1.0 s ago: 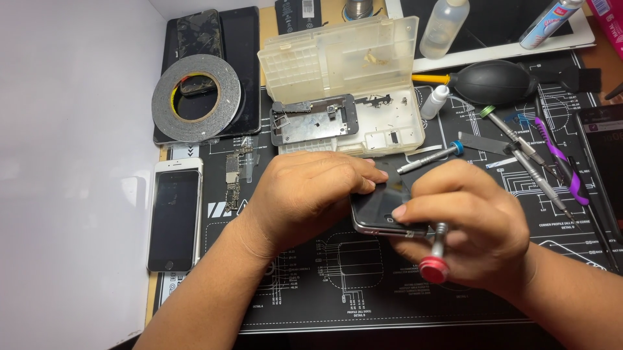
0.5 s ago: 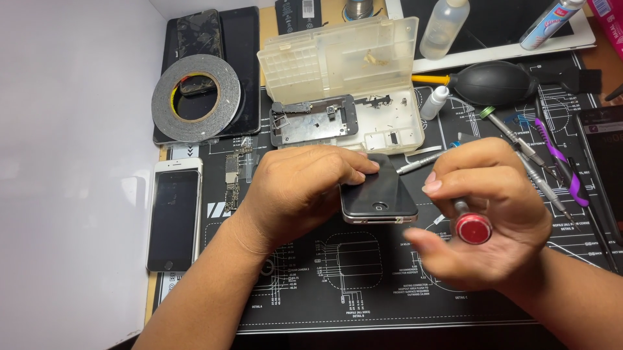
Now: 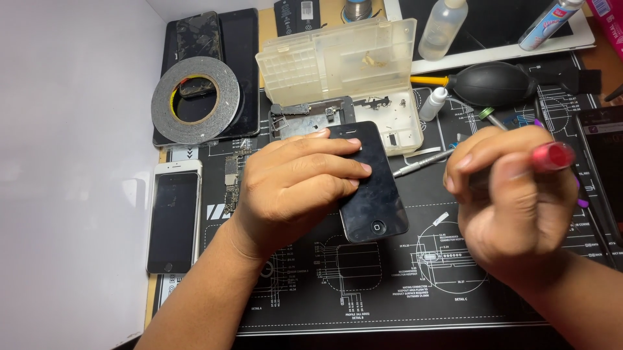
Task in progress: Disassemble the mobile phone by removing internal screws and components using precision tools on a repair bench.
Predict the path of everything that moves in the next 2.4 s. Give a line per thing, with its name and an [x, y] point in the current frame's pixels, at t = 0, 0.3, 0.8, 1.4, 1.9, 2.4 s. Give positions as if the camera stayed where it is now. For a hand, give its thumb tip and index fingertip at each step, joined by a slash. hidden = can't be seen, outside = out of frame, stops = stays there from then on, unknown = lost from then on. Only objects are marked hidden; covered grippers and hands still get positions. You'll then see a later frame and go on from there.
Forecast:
black partly disassembled iPhone: [367, 182] [364, 183] [365, 181] [377, 188] [358, 159] [358, 165]
red-capped precision screwdriver: [526, 165] [444, 249] [422, 268] [448, 244] [446, 171] [446, 169]
left hand: [352, 175]/[347, 196] [342, 181]/[343, 198] [347, 178]/[348, 193] [355, 174]/[352, 182] [348, 154]/[332, 111] [343, 156]/[345, 130]
right hand: [512, 156]/[474, 171] [377, 260]/[399, 227] [381, 242]/[369, 226] [396, 233]/[407, 204] [418, 151]/[427, 174] [418, 159]/[433, 186]

